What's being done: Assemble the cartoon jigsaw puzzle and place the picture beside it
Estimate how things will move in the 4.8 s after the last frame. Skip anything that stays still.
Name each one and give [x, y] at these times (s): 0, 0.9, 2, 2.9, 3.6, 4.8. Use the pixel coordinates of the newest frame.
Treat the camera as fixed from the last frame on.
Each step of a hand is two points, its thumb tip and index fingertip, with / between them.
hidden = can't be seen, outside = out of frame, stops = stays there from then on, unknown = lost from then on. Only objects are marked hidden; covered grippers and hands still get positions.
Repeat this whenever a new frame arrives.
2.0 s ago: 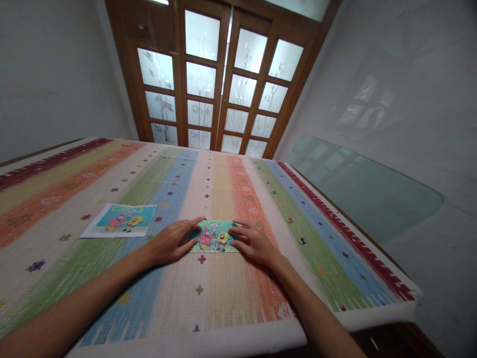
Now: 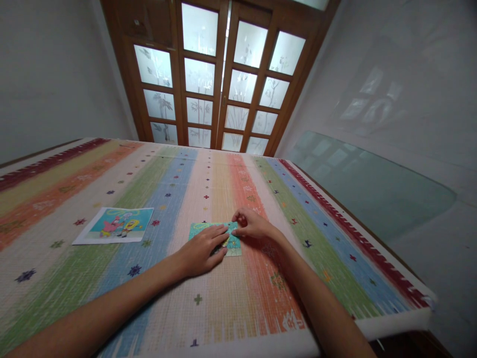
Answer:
right hand: [232, 234]/[234, 224] [234, 231]/[230, 225] [233, 227]/[231, 226] [233, 225]/[228, 225] [233, 221]/[231, 220] [233, 233]/[227, 232]

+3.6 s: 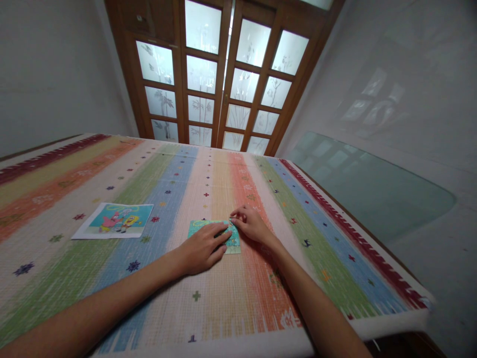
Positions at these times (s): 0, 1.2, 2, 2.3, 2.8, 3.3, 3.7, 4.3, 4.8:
right hand: [233, 219]/[231, 218] [232, 231]/[227, 230] [234, 225]/[232, 222] [232, 228]/[236, 226] [235, 226]/[231, 226] [234, 228]/[232, 229] [232, 229]/[231, 229] [237, 218]/[233, 217] [231, 224]/[230, 223]

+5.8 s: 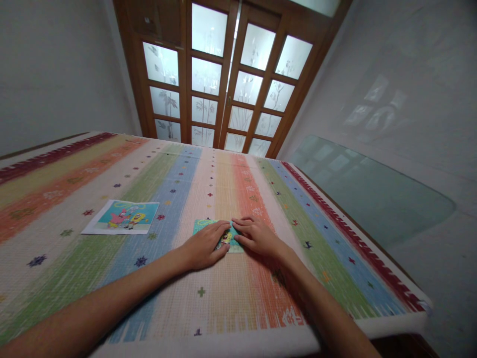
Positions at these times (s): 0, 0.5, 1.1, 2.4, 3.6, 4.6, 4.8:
left hand: [228, 246]/[233, 231] [218, 219]/[214, 206] [192, 249]/[199, 220] [195, 245]/[200, 211] [194, 249]/[200, 213] [194, 245]/[198, 217] [195, 244]/[198, 219]
right hand: [235, 238]/[227, 228] [233, 238]/[230, 227] [235, 251]/[237, 213] [233, 244]/[236, 213] [237, 245]/[235, 226] stops

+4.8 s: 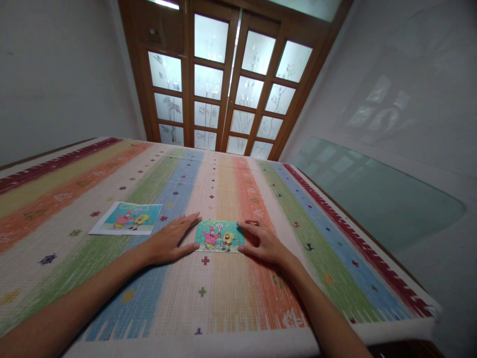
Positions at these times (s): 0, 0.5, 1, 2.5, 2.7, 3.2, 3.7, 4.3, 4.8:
cartoon picture sheet with white border: [128, 219] [128, 219] [128, 219] [130, 218] [131, 217] [136, 221] [152, 205] [214, 202] [218, 208]
left hand: [196, 245]/[200, 220] [196, 246]/[201, 220] [196, 245]/[201, 220] [149, 204]/[139, 200] [153, 202]/[138, 204] [143, 212]/[135, 201] [158, 198]/[144, 195] [215, 197]/[213, 196] [222, 202]/[218, 202]

